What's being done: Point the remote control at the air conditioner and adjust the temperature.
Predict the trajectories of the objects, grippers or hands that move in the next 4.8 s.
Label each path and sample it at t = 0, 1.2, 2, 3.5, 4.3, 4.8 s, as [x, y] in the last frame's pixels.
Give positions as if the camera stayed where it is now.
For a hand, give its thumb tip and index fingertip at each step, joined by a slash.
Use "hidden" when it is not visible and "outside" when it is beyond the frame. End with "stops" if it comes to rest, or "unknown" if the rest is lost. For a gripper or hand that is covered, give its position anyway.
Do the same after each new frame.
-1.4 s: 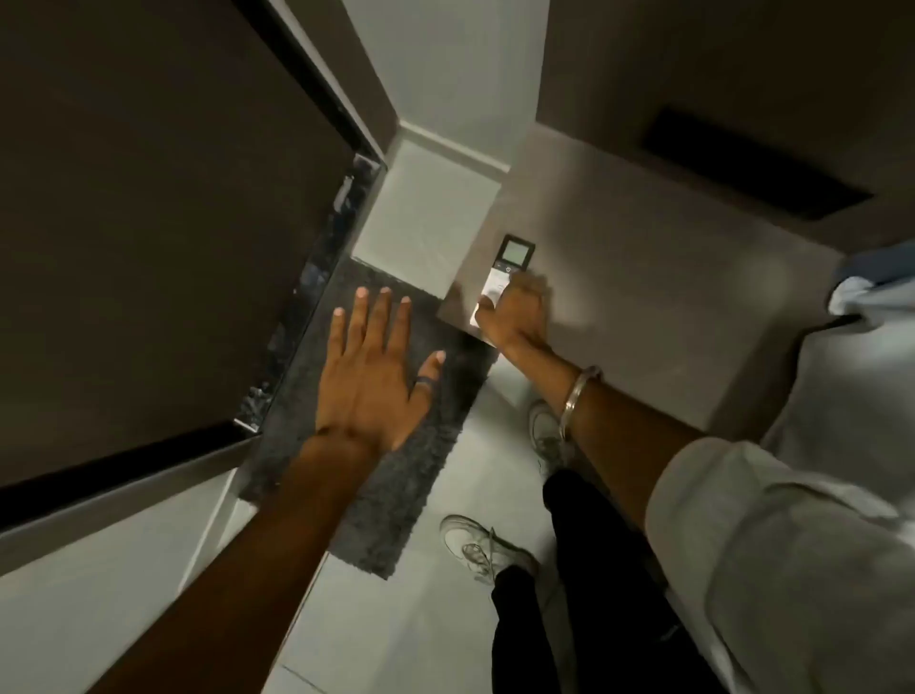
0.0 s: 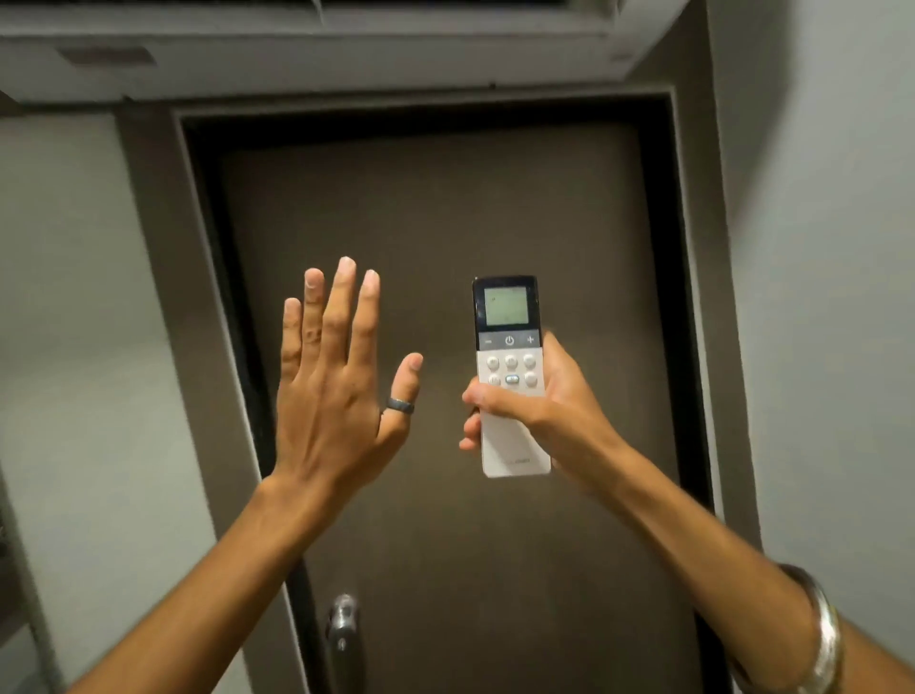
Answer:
white and black air conditioner remote control: [510, 376] [436, 177] [465, 197] [479, 209] [480, 213] [475, 216]
left hand: [407, 352]/[356, 273] [326, 201]/[223, 70] [350, 189]/[242, 58] [350, 204]/[245, 74] [339, 196]/[241, 79] [347, 210]/[258, 100]
right hand: [473, 390]/[491, 351] [421, 140]/[405, 132] [447, 157]/[446, 136] [483, 135]/[445, 199] [487, 156]/[446, 206] [484, 160]/[445, 210]

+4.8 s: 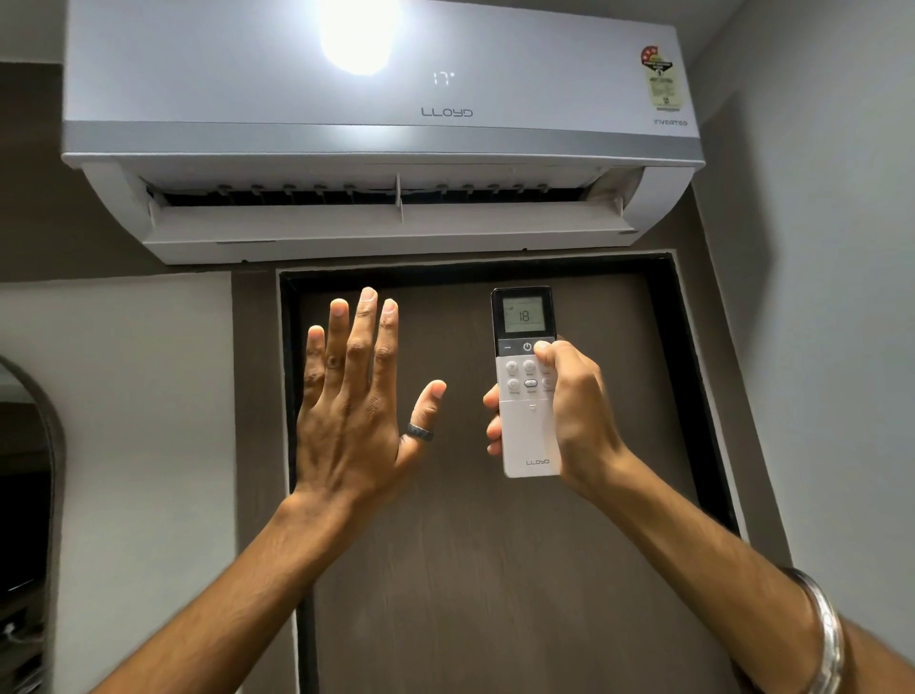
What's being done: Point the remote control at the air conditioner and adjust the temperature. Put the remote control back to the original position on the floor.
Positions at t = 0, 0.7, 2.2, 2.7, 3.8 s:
white and black air conditioner remote control: [528, 382] [529, 383] [548, 387] outside outside
left hand: [433, 379]/[379, 305] [439, 379]/[387, 306] [457, 393]/[408, 318] outside/[535, 669] outside
right hand: [538, 348]/[502, 372] [538, 344]/[507, 365] [505, 370]/[528, 363] outside outside

